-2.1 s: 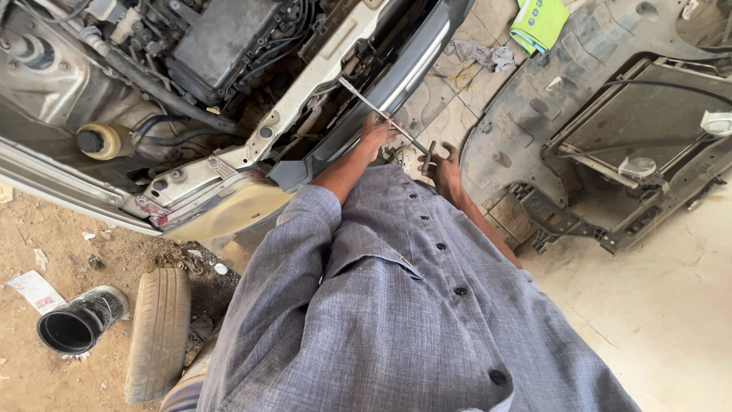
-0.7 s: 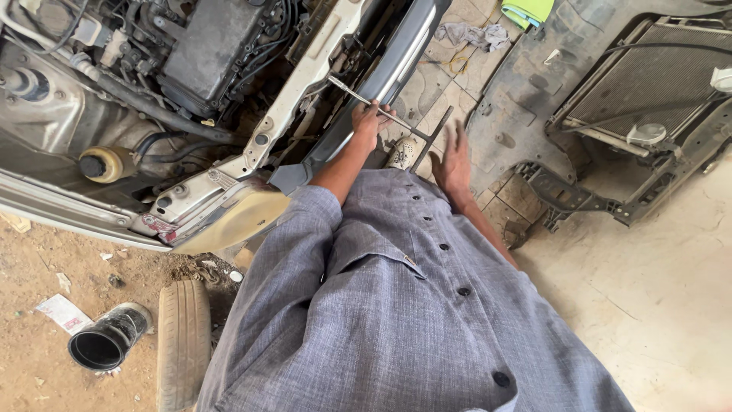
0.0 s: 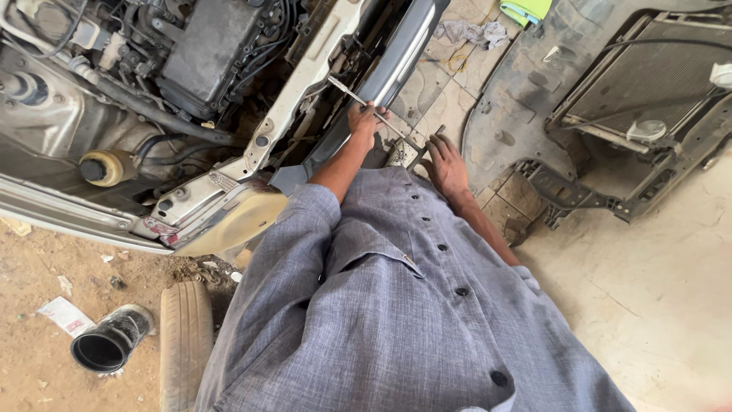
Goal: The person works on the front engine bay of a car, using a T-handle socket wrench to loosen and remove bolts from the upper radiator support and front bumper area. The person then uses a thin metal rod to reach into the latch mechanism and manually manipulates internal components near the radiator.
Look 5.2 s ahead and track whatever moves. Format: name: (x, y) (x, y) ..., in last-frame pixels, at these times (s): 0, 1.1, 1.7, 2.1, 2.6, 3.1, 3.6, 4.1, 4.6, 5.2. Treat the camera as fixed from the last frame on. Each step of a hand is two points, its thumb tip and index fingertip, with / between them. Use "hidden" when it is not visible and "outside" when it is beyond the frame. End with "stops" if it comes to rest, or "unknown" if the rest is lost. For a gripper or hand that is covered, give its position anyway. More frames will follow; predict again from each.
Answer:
right hand: (423, 159)/(433, 139) (432, 153)/(446, 134) (424, 155)/(439, 134) (435, 151)/(441, 138) (436, 145)/(431, 140) (436, 146)/(443, 138) (436, 139)/(435, 139) (432, 143)/(433, 144) (426, 168)/(433, 144) (427, 164)/(437, 143)

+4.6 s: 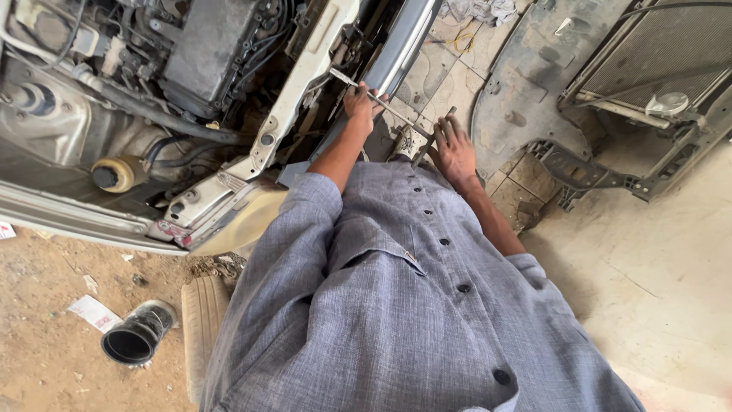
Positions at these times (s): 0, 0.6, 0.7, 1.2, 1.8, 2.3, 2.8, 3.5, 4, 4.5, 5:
metal T-handle socket wrench: (382, 103) (384, 102) (387, 102) (394, 104) (432, 117) (456, 167) (573, 39) outside (532, 10) (486, 29) outside
left hand: (364, 82)/(366, 84) (366, 81)/(366, 83) (368, 79)/(371, 82) (364, 78)/(370, 83) (350, 61)/(348, 66) (346, 105)/(336, 98) (363, 270)/(366, 263) (389, 178)/(390, 174) (451, 156)/(444, 145) (466, 72)/(462, 50) (329, 11)/(332, 11)
right hand: (430, 150)/(437, 125) (431, 146)/(441, 124) (432, 151)/(440, 127) (446, 129)/(450, 126) (434, 133)/(433, 141) (448, 162)/(451, 162) (540, 60)/(551, 49) outside (517, 124)/(522, 111) (465, 22)/(473, 38) outside

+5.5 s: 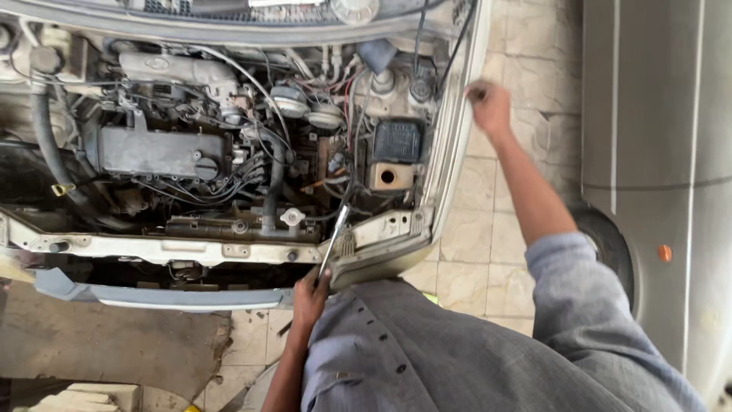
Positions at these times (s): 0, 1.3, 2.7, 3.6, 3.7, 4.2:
metal T-handle socket wrench: (325, 261) (329, 274) (296, 356) (281, 366) (284, 363) (285, 358)
left hand: (326, 272)/(326, 276) (337, 281)/(338, 287) (306, 371)/(312, 371) (294, 369)/(303, 370) (294, 366)/(303, 367) (296, 362)/(303, 362)
right hand: (471, 96)/(468, 92) (542, 19)/(529, 23) (411, 309)/(407, 303) (395, 264)/(396, 257) (395, 263)/(395, 254) (389, 262)/(387, 252)

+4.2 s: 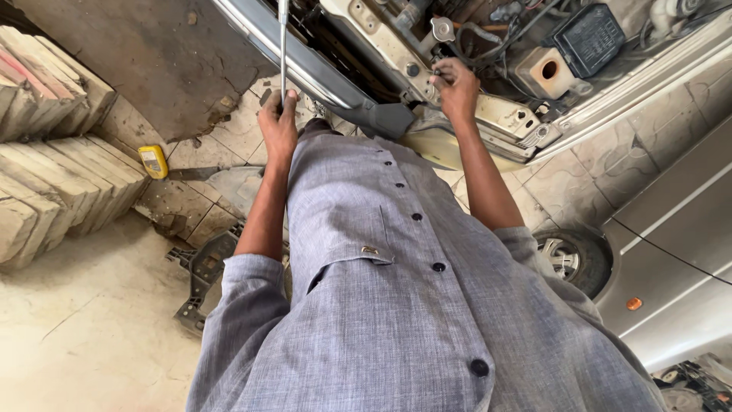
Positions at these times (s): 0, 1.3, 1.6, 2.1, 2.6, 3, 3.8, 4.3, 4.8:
metal T-handle socket wrench: (282, 80) (270, 83) (220, 102) (174, 65) (102, 59) outside outside outside outside
left hand: (292, 92)/(296, 101) (278, 104)/(286, 112) (234, 119)/(241, 124) (179, 79)/(186, 89) (115, 74)/(129, 88) (66, 7)/(82, 22) outside outside outside
right hand: (430, 80)/(437, 67) (432, 94)/(440, 85) (403, 89)/(408, 82) (358, 56)/(361, 53) (303, 26)/(302, 23) outside outside outside outside

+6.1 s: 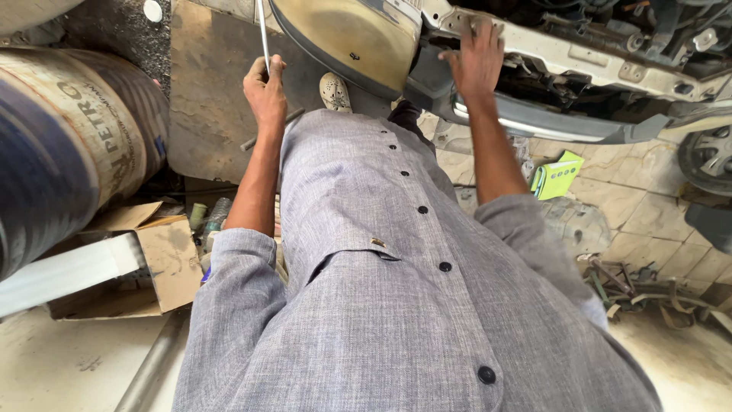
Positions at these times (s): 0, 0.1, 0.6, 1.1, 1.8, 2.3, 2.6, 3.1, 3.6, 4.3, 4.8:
metal T-handle socket wrench: (267, 55) (263, 51) (274, 49) (378, 45) (359, 62) (381, 64) (380, 63) (379, 68) (367, 66) (365, 65) (372, 66)
left hand: (275, 54)/(280, 68) (274, 54)/(279, 69) (286, 53)/(289, 68) (385, 47)/(369, 65) (369, 67)/(367, 90) (389, 65)/(377, 88) (387, 67)/(371, 92) (384, 74)/(371, 94) (375, 72)/(363, 95) (372, 71)/(360, 93) (377, 74)/(362, 95)
right hand: (440, 55)/(470, 18) (447, 52)/(471, 19) (451, 48)/(470, 30) (445, 54)/(460, 46) (457, 62)/(479, 53) (454, 59)/(470, 38) (457, 81)/(460, 79) (457, 74)/(468, 65) (464, 60)/(477, 57) (470, 45)/(482, 42) (472, 42)/(479, 40)

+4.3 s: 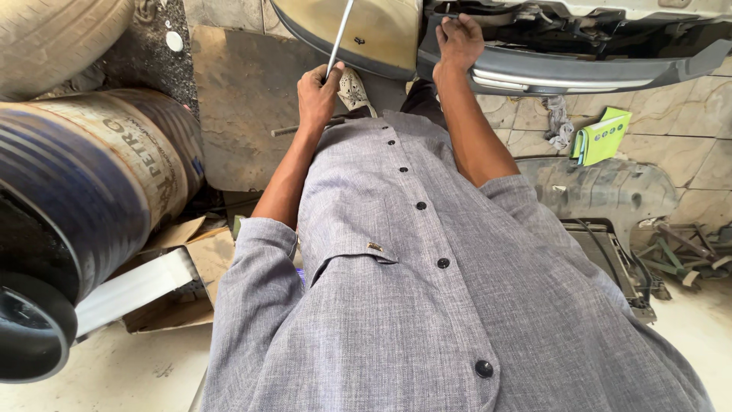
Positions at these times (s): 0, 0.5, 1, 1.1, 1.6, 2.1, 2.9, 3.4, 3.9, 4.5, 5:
metal T-handle socket wrench: (333, 58) (340, 58) (349, 58) (351, 58) (401, 52) (427, 5) (434, 12) (428, 6) (407, 15) (356, 43) (329, 53)
left hand: (340, 63)/(334, 87) (347, 65)/(337, 89) (353, 67)/(341, 89) (355, 68)/(343, 89) (397, 63)/(391, 56) (415, 11)/outside (404, 17)/(416, 2) (410, 12)/(414, 6) (406, 3)/outside (418, 11)/outside (430, 17)/outside
right hand: (447, 21)/(459, 15) (450, 17)/(457, 14) (437, 21)/(446, 17) (435, 25)/(446, 20) (436, 24)/(447, 19) (453, 32)/(466, 19) (442, 41)/(448, 36) (348, 32)/(358, 24) (345, 55)/(351, 38) (317, 97)/(311, 78) (341, 138)/(326, 122)

